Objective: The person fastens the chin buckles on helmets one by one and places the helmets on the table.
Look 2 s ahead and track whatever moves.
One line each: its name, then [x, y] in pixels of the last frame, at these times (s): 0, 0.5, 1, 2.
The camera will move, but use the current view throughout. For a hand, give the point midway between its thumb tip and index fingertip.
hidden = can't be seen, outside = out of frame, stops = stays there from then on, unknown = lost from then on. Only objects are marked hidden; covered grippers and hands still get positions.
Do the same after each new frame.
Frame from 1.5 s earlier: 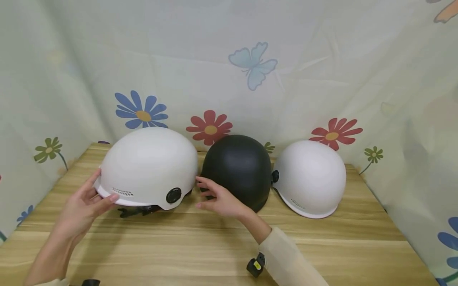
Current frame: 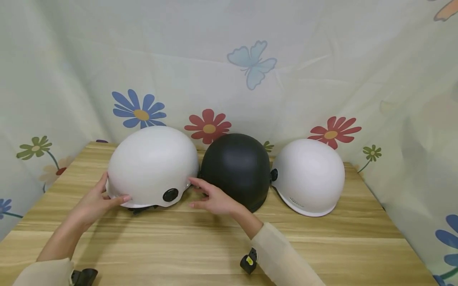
left hand: [119, 179] [122, 180] [124, 179] [125, 187]
right hand: [187, 189] [188, 191] [193, 192] [247, 194]

